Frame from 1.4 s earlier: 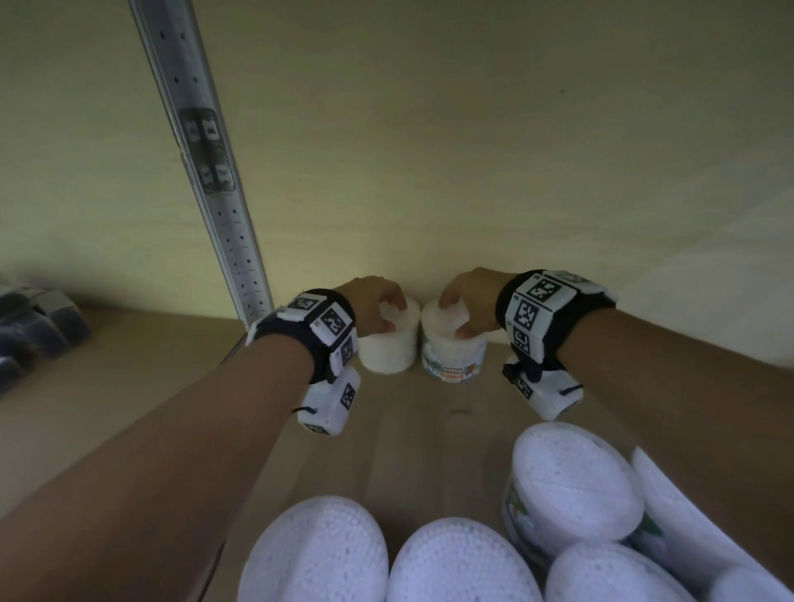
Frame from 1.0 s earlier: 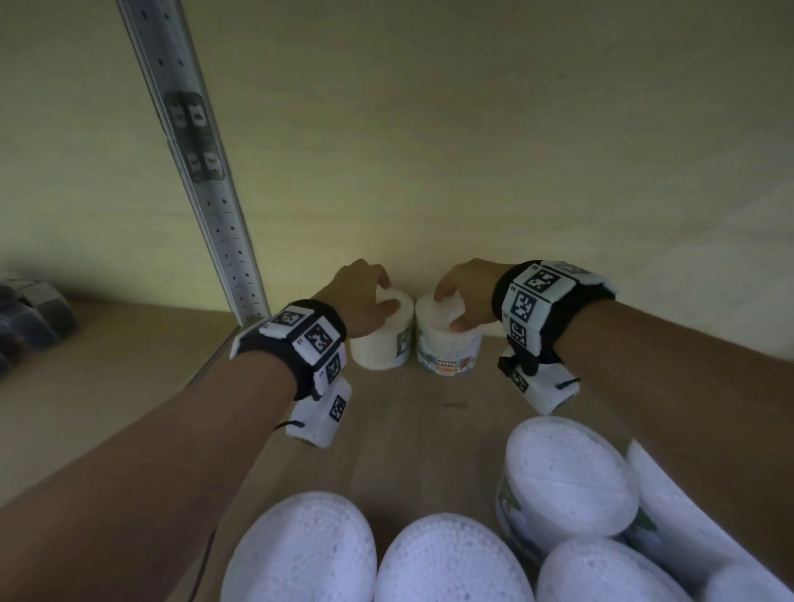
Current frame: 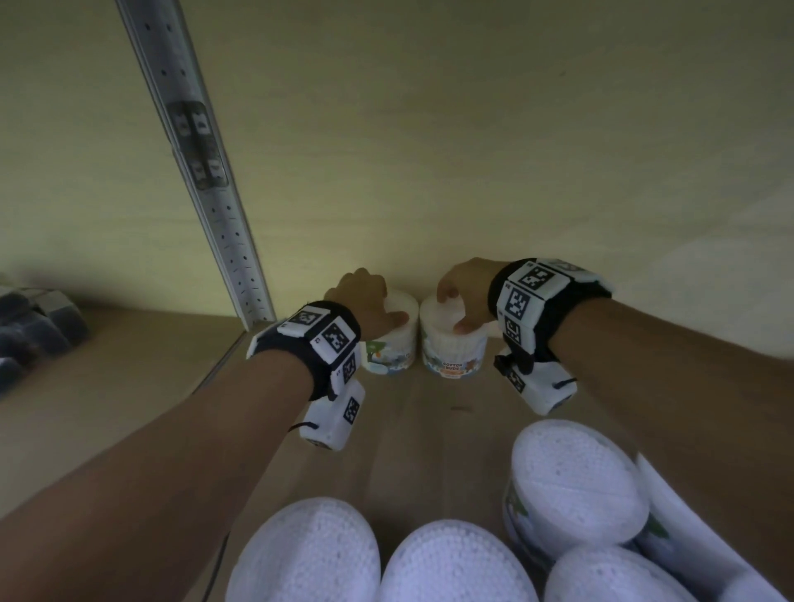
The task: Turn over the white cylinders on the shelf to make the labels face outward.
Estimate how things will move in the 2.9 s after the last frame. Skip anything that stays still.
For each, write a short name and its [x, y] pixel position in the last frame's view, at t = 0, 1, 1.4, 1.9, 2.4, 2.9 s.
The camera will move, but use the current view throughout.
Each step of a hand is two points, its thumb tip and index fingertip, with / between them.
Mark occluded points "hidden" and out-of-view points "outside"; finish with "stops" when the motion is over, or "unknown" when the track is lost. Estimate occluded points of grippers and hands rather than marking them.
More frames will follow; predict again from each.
white cylindrical tub with colorful label: [390, 338] [390, 335] [387, 342] [373, 397] [366, 454] [366, 463]
white cylindrical tub with colorful label: [453, 339] [454, 340] [455, 344] [450, 390] [442, 459] [439, 461]
left hand: [406, 314]/[381, 296] [398, 317]/[400, 297] [399, 323]/[398, 301] [384, 383]/[386, 351] [367, 449]/[377, 401] [355, 467]/[367, 416]

